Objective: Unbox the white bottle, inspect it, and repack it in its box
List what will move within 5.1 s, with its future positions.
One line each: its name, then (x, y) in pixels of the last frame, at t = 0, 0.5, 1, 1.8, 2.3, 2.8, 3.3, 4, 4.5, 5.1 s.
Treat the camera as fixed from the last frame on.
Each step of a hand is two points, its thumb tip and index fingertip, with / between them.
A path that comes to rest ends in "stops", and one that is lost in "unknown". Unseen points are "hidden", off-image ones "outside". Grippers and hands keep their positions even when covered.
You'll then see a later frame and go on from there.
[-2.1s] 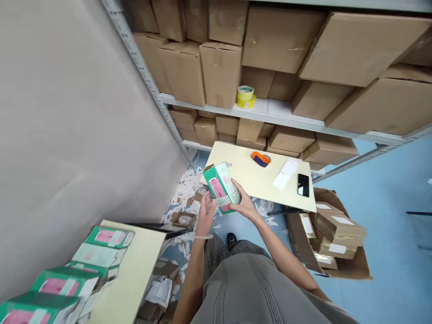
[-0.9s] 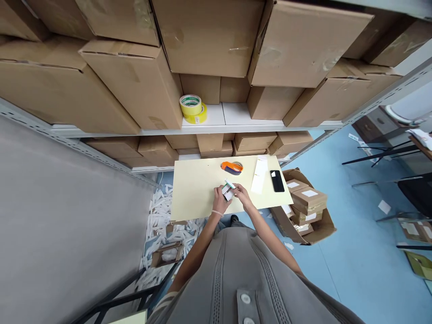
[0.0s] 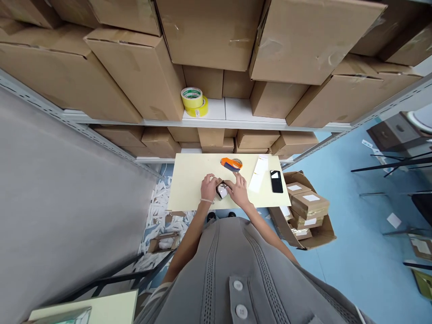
green and white product box: (223, 189) (222, 190) (218, 193) (189, 177) stops
white bottle: (223, 191) (223, 190) (221, 189) (223, 165) (238, 179) (228, 162) (222, 133) (215, 133) (218, 132) (209, 139)
left hand: (214, 183)/(219, 183) (226, 195)/(222, 182) (225, 198)/(221, 182) (202, 176)/(189, 166) (219, 179)/(217, 166) (231, 172)/(226, 160) (212, 144)/(215, 136) (216, 149)/(215, 133) (219, 145)/(216, 135) (201, 141)/(216, 135)
right hand: (228, 188)/(225, 183) (230, 189)/(230, 190) (224, 195)/(222, 181) (236, 163)/(241, 156) (251, 172)/(253, 169) (252, 161)/(239, 162) (233, 160)/(238, 146) (243, 155)/(223, 152) (224, 164)/(238, 146) (228, 161)/(228, 154)

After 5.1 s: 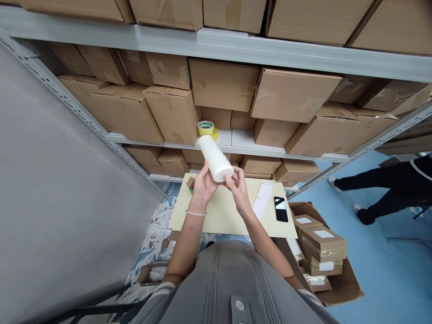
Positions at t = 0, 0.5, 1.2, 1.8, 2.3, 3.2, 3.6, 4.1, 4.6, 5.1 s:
green and white product box: (191, 184) (191, 184) (191, 184) (191, 184) (191, 184) (191, 184) (191, 184) (191, 184) (179, 187) (186, 187)
white bottle: (215, 158) (215, 159) (222, 160) (216, 161) (220, 160) (218, 169) (209, 175) (220, 185) (197, 170) (193, 178)
left hand: (209, 159)/(221, 156) (210, 162)/(221, 157) (222, 168)/(227, 165) (214, 171)/(219, 163) (221, 171)/(219, 162) (209, 172)/(214, 167) (214, 178)/(207, 171) (223, 192)/(218, 178) (192, 187)/(187, 181) (204, 189)/(191, 182)
right hand: (228, 176)/(230, 171) (235, 170)/(225, 174) (223, 180)/(238, 165) (234, 177)/(221, 176) (222, 185)/(235, 169) (224, 190)/(233, 174) (219, 193)/(230, 172) (216, 185)/(222, 169) (200, 170)/(203, 156) (196, 177)/(195, 167)

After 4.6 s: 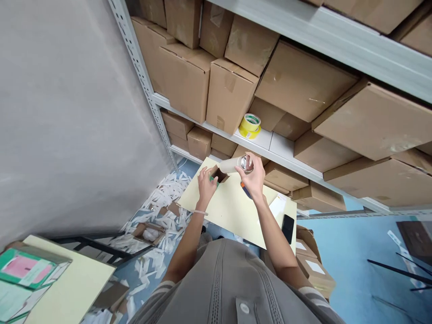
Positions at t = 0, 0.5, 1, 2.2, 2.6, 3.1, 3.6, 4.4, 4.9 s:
white bottle: (235, 165) (222, 168) (222, 169) (221, 176) hidden hidden hidden hidden hidden
left hand: (217, 176)/(214, 168) (224, 181)/(214, 169) (225, 181)/(216, 170) (224, 187)/(213, 171) (221, 179)/(217, 175) (222, 181)/(217, 175) (223, 182)/(216, 173) (215, 176)/(213, 177) (215, 177)/(214, 176)
right hand: (239, 166)/(247, 153) (226, 169)/(228, 158) (227, 169)/(223, 158) (233, 178)/(232, 176) (230, 170)/(227, 170) (217, 176)/(217, 168) (221, 181)/(217, 173) stops

